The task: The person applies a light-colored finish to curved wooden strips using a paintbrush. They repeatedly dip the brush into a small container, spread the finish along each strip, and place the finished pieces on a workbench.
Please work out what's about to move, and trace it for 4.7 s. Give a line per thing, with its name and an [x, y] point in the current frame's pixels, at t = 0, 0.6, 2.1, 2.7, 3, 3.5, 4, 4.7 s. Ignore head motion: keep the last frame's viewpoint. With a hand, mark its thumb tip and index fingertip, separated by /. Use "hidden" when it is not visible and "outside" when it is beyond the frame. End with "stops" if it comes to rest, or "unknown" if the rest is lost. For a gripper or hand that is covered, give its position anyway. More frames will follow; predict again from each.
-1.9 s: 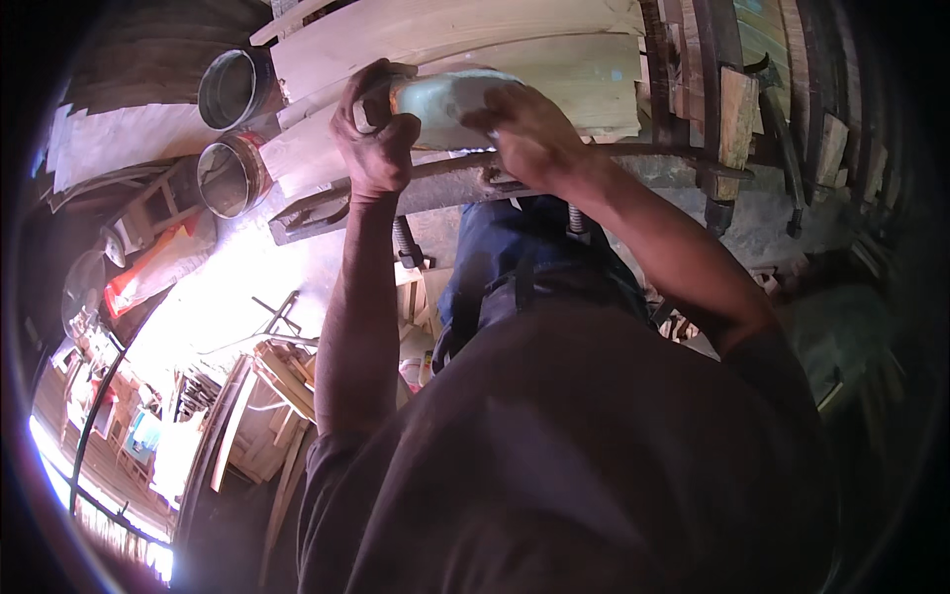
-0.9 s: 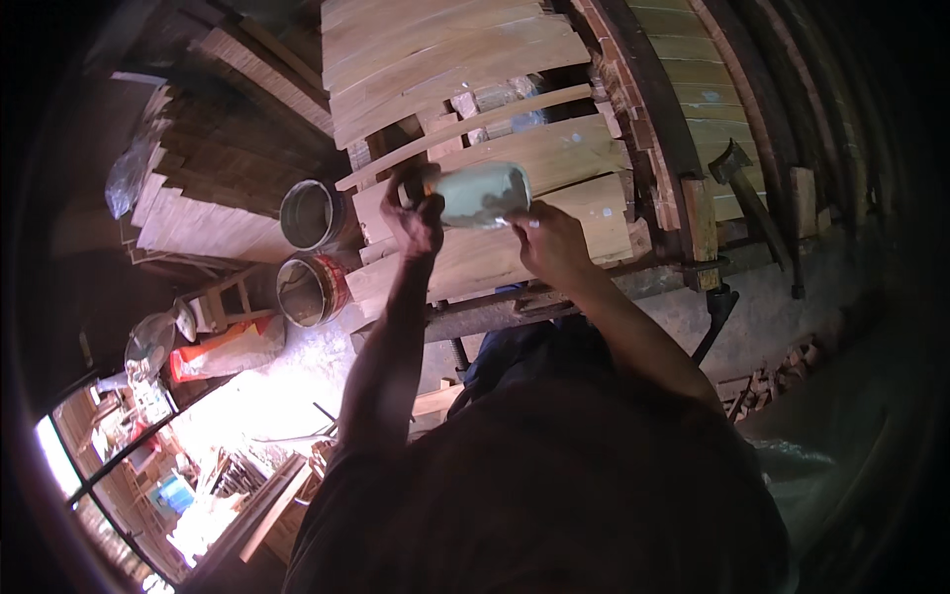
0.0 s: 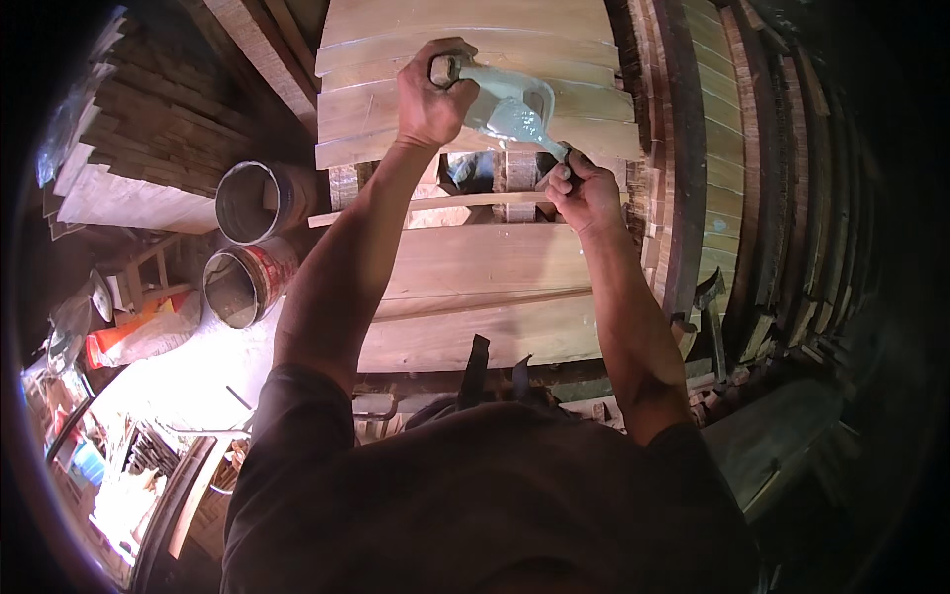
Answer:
small plastic container of pale finish: [502, 104] [487, 90] stops
paintbrush: [540, 137] [537, 95] [506, 194] [320, 365] [354, 361] [435, 345] [508, 330] [579, 297]
narrow wooden strip: [460, 200] [460, 200] [415, 270] [387, 312] [394, 316] [408, 322] [422, 333] [459, 325]
left hand: [468, 79]/[468, 51] [354, 164]/[331, 113] [311, 322]/[316, 308] [306, 369]/[302, 344] [303, 366]/[295, 337] [290, 374]/[283, 339] [278, 385]/[273, 350] [257, 387]/[253, 347]
right hand: [576, 150]/[563, 150] [567, 108]/[559, 111] [552, 201]/[541, 222] [344, 350]/[344, 350] [382, 352]/[377, 349] [478, 342]/[471, 336] [539, 330]/[536, 323] [604, 305]/[603, 302]

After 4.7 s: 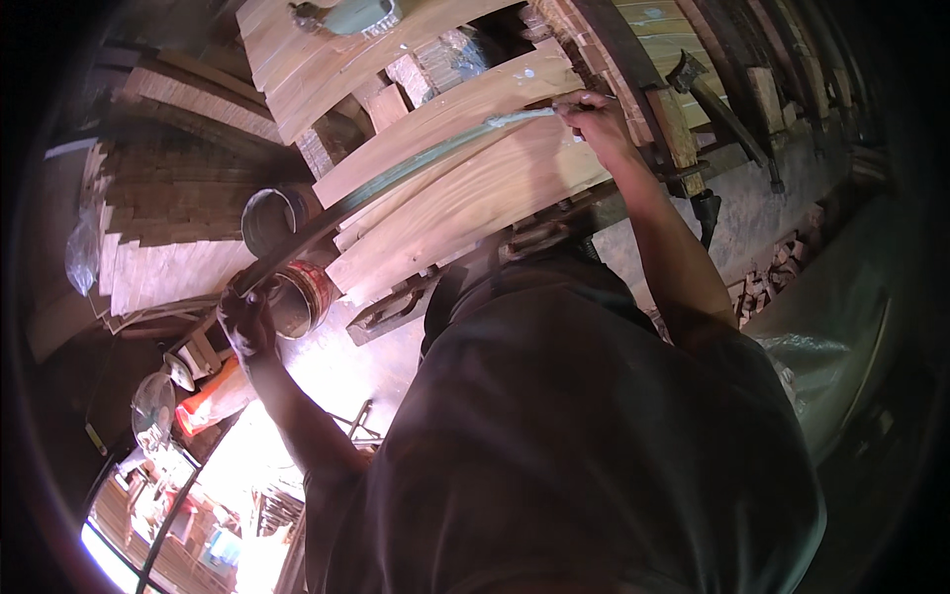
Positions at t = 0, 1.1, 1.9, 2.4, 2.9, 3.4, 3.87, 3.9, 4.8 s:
paintbrush: [528, 114] [590, 99] [328, 227] [215, 287] [254, 270] [448, 155] [562, 103] [556, 101] [447, 140]
narrow wooden strip: [404, 169] [414, 159] [361, 197] [324, 229] [334, 222] [371, 202] [384, 186] stops
left hand: [254, 294]/[250, 267] [250, 288]/[251, 266] [272, 282]/[258, 249] [274, 284]/[254, 248] [277, 281]/[258, 248] [283, 287]/[271, 263] [266, 290]/[259, 268] stops
right hand: [557, 109]/[555, 107] [607, 101]/[609, 99] [341, 226]/[337, 220] [222, 272]/[227, 260] [261, 252]/[269, 243] [471, 140]/[474, 137] [575, 95]/[578, 92] [570, 95]/[572, 91] [467, 128]/[467, 124]

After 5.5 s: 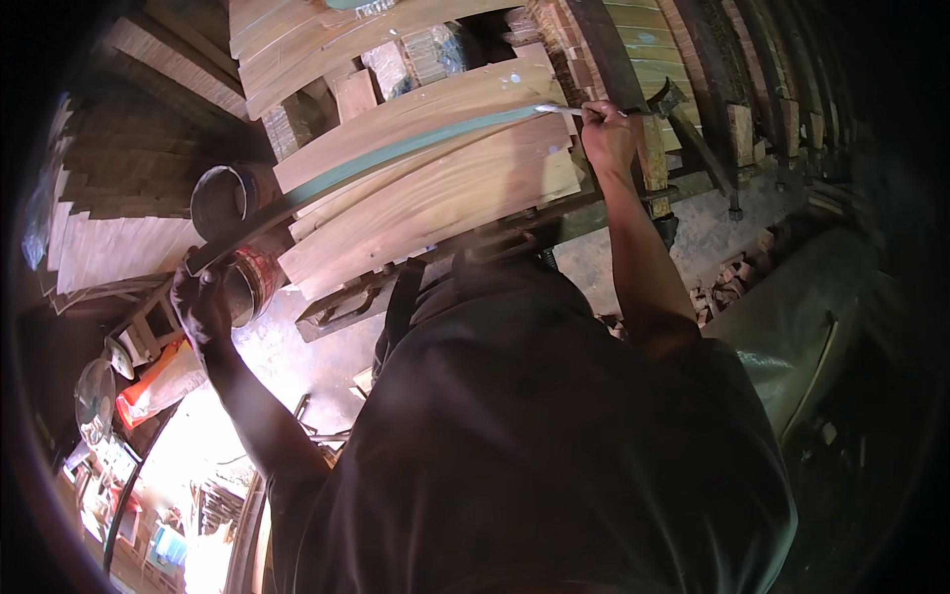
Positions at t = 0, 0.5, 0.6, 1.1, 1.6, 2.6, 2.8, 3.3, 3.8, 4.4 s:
paintbrush: [568, 110] [489, 136] [516, 127] [513, 119] [244, 241] [575, 120] [588, 119] [586, 80] [547, 58] [556, 75]
narrow wooden strip: [378, 156] [382, 154] [379, 154] [372, 159] [317, 193] [382, 67] [379, 68] [380, 59] [370, 59] [381, 61]
left hand: [206, 273]/[204, 250] [203, 268]/[200, 244] [204, 268]/[200, 246] [207, 269]/[207, 243] [221, 259]/[216, 226] [259, 138]/[271, 135] [294, 117]/[299, 116] [339, 78]/[342, 79] [346, 79]/[348, 76] [365, 92]/[364, 102]
right hand: [585, 107]/[586, 106] [515, 137]/[517, 131] [536, 126]/[537, 122] [530, 123]/[534, 118] [257, 240]/[253, 230] [619, 147]/[617, 153] [627, 140]/[626, 146] [630, 100]/[628, 112] [588, 69]/[589, 78] [596, 91]/[590, 94]

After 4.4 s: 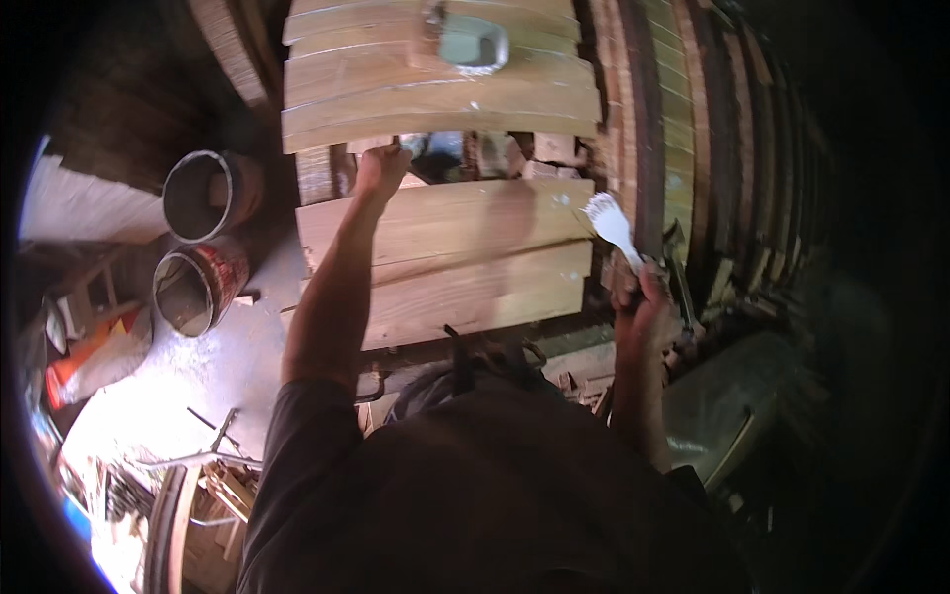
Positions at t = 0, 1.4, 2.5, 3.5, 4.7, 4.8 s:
paintbrush: [620, 238] [625, 266] [501, 52] [354, 243] [390, 291] [395, 289]
wider wooden strip: [448, 217] [451, 192] [433, 188] [384, 244] [358, 302] [359, 301]
left hand: [415, 151]/[406, 158] [301, 230]/[308, 201] [299, 237]/[294, 222] [290, 297]/[279, 285] [255, 387]/[239, 371] [251, 392]/[236, 375]
right hand: [647, 268]/[641, 266] [646, 296]/[640, 295] [519, 42]/[519, 50] [395, 212]/[389, 215] [424, 274]/[418, 266] [427, 274]/[421, 266]

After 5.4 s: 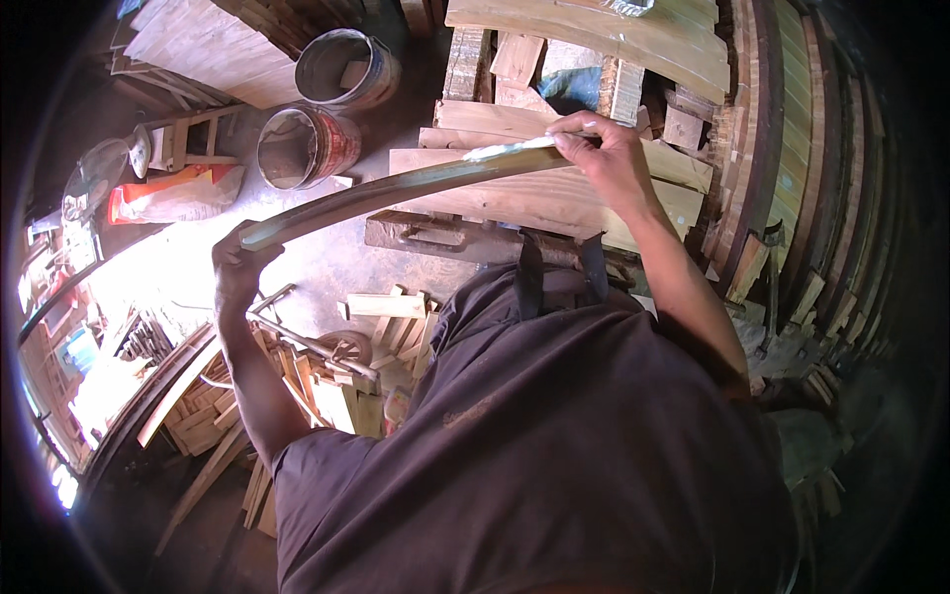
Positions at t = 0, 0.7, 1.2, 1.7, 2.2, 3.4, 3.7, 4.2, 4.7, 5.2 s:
paintbrush: [522, 146] [598, 151] [647, 161] [602, 199] [382, 376] [383, 248] [548, 177] [486, 226] [637, 156] [603, 167]
wider wooden strip: [438, 178] [438, 175] [454, 167] [448, 200] [430, 255] [398, 229] [426, 211] [451, 202] [453, 198] [439, 193]
left hand: [279, 248]/[274, 234] [275, 251]/[269, 235] [275, 249]/[271, 234] [303, 309]/[293, 292] [340, 318]/[327, 307] [329, 272]/[315, 266] [317, 278]/[311, 267] [302, 301]/[295, 287] [300, 303]/[292, 295] [286, 292]/[283, 285]
right hand: [557, 139]/[553, 133] [625, 157]/[624, 153] [665, 176]/[666, 174] [615, 210]/[618, 205] [400, 378]/[395, 380] [418, 259]/[404, 254] [578, 195]/[571, 188] [519, 231]/[514, 225] [651, 171]/[651, 165] [613, 200]/[617, 186]

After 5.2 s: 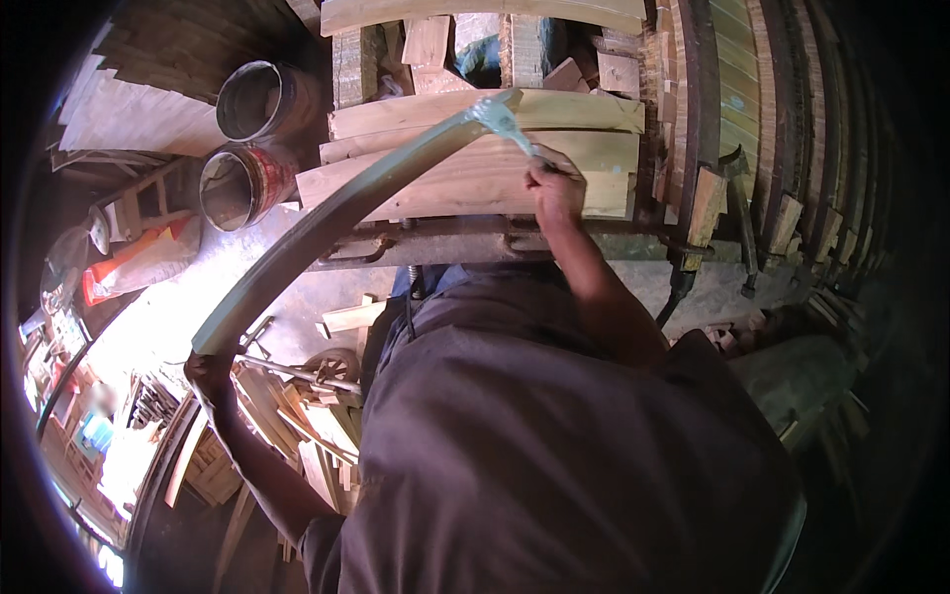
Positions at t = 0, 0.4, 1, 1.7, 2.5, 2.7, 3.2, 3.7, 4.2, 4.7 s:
paintbrush: [512, 132] [496, 141] [518, 125] [371, 214] [214, 304] [257, 246] [189, 296] [367, 159] [553, 191] [600, 210]
wider wooden strip: [349, 206] [350, 204] [357, 203] [349, 195] [316, 208] [315, 210] [300, 210] [309, 193] [447, 65] [464, 43]
left hand: [229, 340]/[227, 334] [224, 337]/[220, 328] [223, 335]/[217, 325] [223, 316]/[218, 303] [238, 287]/[229, 273] [241, 283]/[232, 266] [242, 272]/[237, 263] [233, 259]/[240, 250] [305, 102]/[323, 97] [411, 61]/[399, 48]
right hand: [532, 164]/[533, 148] [550, 136]/[535, 146] [531, 128]/[529, 120] [391, 225]/[384, 207] [236, 313]/[219, 296] [267, 248]/[268, 235] [196, 302]/[192, 289] [396, 155]/[398, 154] [595, 214]/[584, 213] [637, 243]/[624, 253]

